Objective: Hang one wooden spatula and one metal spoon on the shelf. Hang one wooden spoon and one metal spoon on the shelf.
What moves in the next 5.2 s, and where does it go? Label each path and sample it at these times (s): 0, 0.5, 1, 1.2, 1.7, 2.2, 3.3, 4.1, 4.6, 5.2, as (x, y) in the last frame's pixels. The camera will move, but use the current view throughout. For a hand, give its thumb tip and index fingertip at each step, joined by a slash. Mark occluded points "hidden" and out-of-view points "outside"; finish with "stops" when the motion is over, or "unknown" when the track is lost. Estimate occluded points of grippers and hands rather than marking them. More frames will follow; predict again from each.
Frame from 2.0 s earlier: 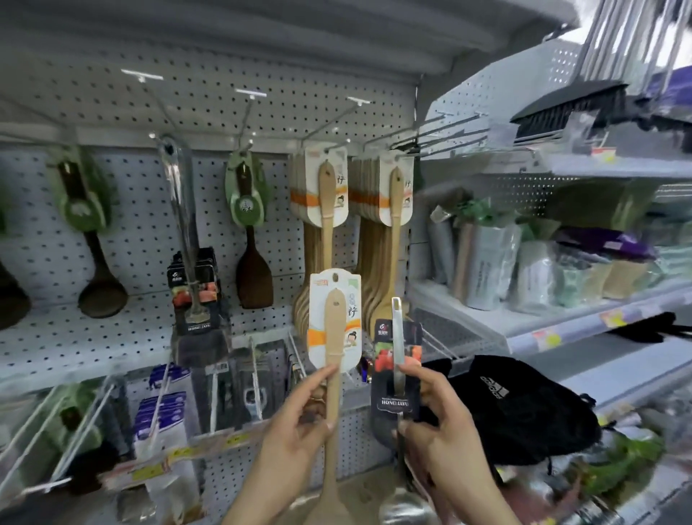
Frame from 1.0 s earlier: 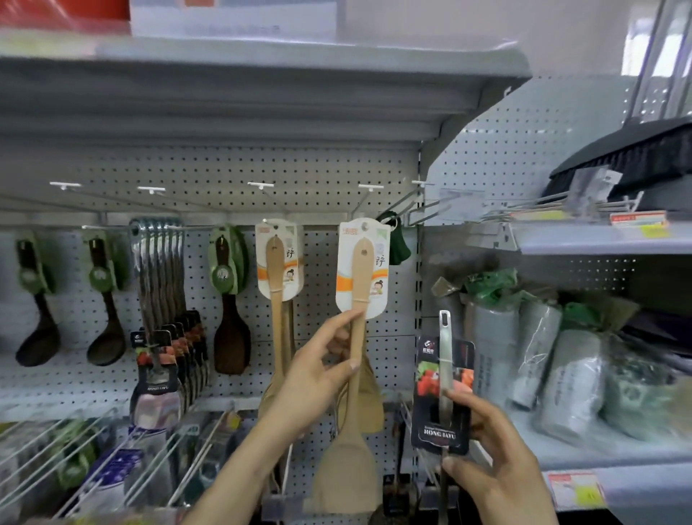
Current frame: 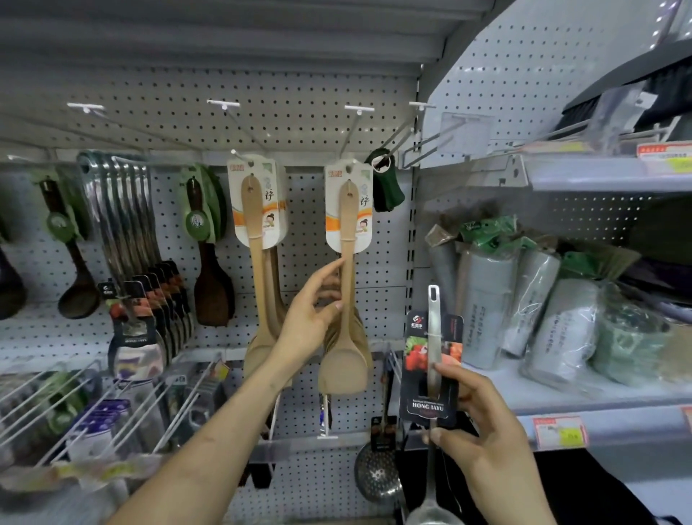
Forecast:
metal spoon with black card: (432, 411) (332, 367) (84, 374) outside outside outside (24, 263) (48, 255) stops
left hand: (338, 307)/(342, 263) (254, 409)/(259, 363) outside outside outside outside outside outside outside outside
right hand: (432, 442)/(434, 376) (322, 397)/(316, 336) outside outside outside outside outside outside outside outside

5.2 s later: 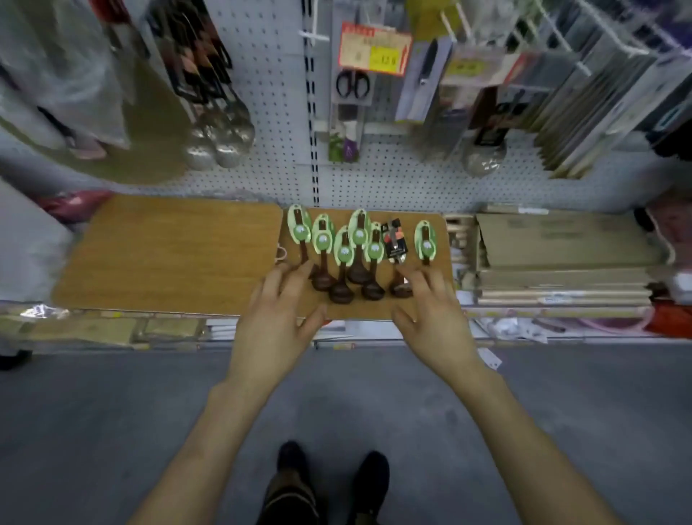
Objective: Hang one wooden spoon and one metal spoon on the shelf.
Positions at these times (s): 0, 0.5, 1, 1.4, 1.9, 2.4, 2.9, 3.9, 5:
metal spoon with black card: (397, 258) (397, 258) (397, 256) (402, 258) (406, 259) (413, 260) (423, 246) hidden hidden
dark wooden spoon with green card: (359, 247) (359, 247) (359, 247) (366, 248) (369, 247) (378, 246) (371, 241) hidden hidden
left hand: (320, 306)/(307, 262) (342, 278)/(340, 253) (362, 261)/(365, 240) (357, 257)/(362, 244) (359, 251)/(370, 235) (363, 258)/(372, 235) (350, 259)/(355, 224) unknown
right hand: (397, 311)/(403, 274) (397, 286)/(399, 263) (397, 262)/(395, 235) (403, 261)/(396, 238) (409, 265)/(404, 245) (414, 266)/(413, 240) (422, 256)/(425, 216) unknown

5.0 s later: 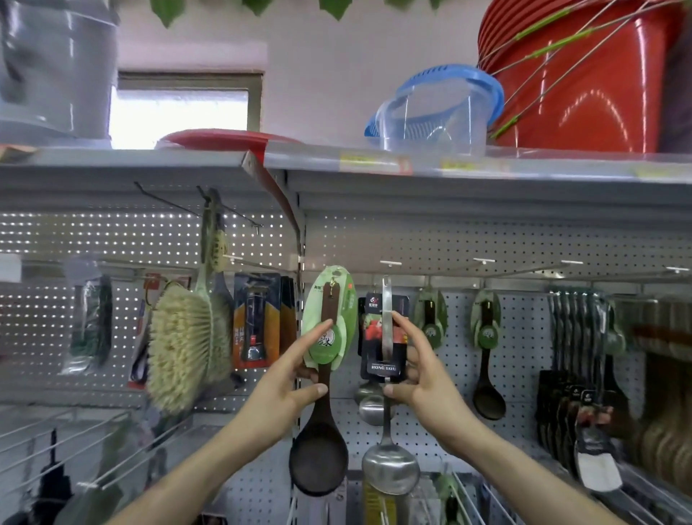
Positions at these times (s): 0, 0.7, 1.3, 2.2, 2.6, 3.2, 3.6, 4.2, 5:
metal spoon with black card: (387, 384) (386, 381) (376, 363) (370, 364) stops
dark wooden spoon with green card: (324, 379) (314, 392) (319, 409) (452, 419) (465, 413) (481, 396) (482, 398) (484, 389) (480, 383)
left hand: (323, 385)/(330, 320) (313, 402)/(322, 339) (317, 419)/(327, 355) (449, 427)/(450, 393) (461, 419)/(465, 377) (470, 426)/(478, 373) (474, 427)/(480, 373) (473, 418)/(483, 368) (468, 412)/(481, 366)
right hand: (389, 389)/(392, 315) (390, 391)/(392, 323) (387, 374)/(387, 314) (458, 407)/(457, 365) (470, 399)/(471, 357) (485, 383)/(485, 337) (483, 384)/(481, 341) (483, 377)/(485, 334) (481, 373)/(483, 333)

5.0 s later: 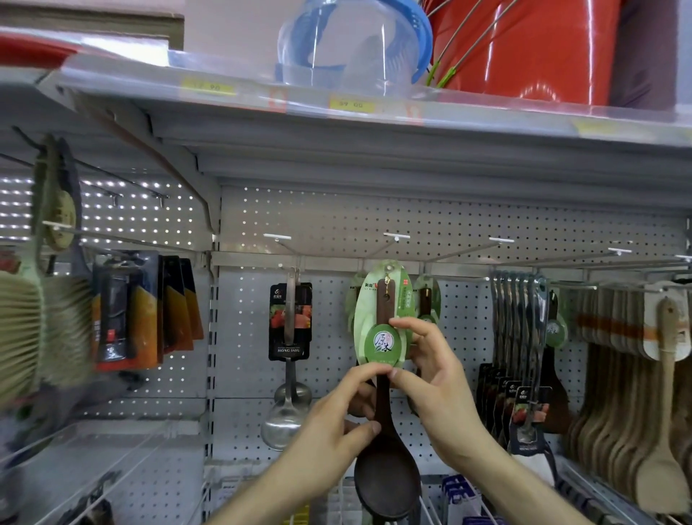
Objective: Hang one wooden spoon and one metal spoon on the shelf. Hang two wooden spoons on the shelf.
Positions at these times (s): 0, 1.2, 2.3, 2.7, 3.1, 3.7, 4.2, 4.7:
dark wooden spoon with green card: (383, 388) (361, 351) (386, 373) stops
left hand: (373, 421)/(388, 366) (349, 420)/(358, 370) outside outside outside outside outside outside
right hand: (392, 374)/(393, 325) (369, 354)/(369, 313) outside outside outside outside outside outside

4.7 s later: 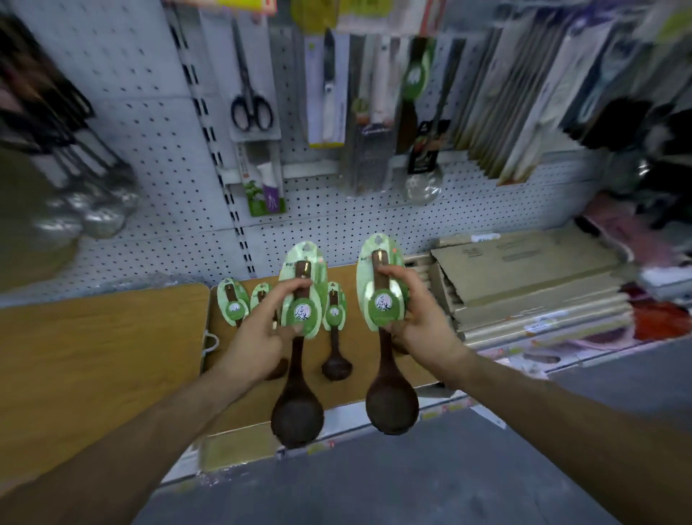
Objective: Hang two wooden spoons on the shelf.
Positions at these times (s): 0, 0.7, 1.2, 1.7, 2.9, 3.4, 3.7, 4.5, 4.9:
dark wooden spoon with green card: (298, 342) hidden hidden hidden outside outside outside outside outside
dark wooden spoon with green card: (385, 333) hidden hidden outside outside outside outside outside outside

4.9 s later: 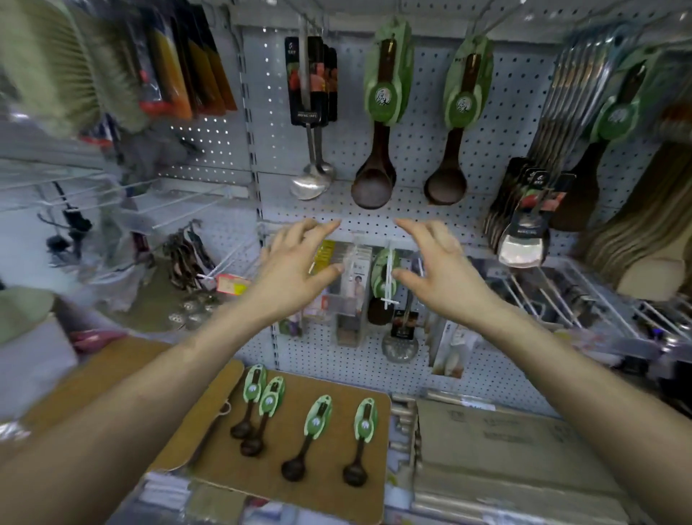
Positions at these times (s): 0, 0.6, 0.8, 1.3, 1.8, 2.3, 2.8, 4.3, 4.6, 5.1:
dark wooden spoon with green card: (309, 436) (309, 436) (309, 436) (309, 436) (309, 436) (309, 437) (306, 438) (188, 321) (291, 195) (415, 129)
dark wooden spoon with green card: (361, 441) (361, 441) (361, 441) (361, 441) (361, 441) (364, 443) (360, 442) (331, 348) (423, 237) (505, 161)
left hand: (342, 264)/(335, 221) (210, 450)/(220, 394) (220, 480)/(234, 427) (284, 464)/(287, 435) (306, 432)/(305, 416) (317, 435)/(308, 418) (311, 435)/(319, 413) (238, 293)/(243, 214) (324, 178)/(335, 67) (416, 125)/(439, 22)
right hand: (395, 269)/(399, 220) (247, 455)/(270, 397) (255, 484)/(280, 427) (320, 491)/(332, 451) (355, 447)/(369, 437) (358, 436)/(371, 429) (356, 433)/(372, 419) (332, 333)/(328, 247) (423, 222)/(442, 105) (503, 146)/(531, 35)

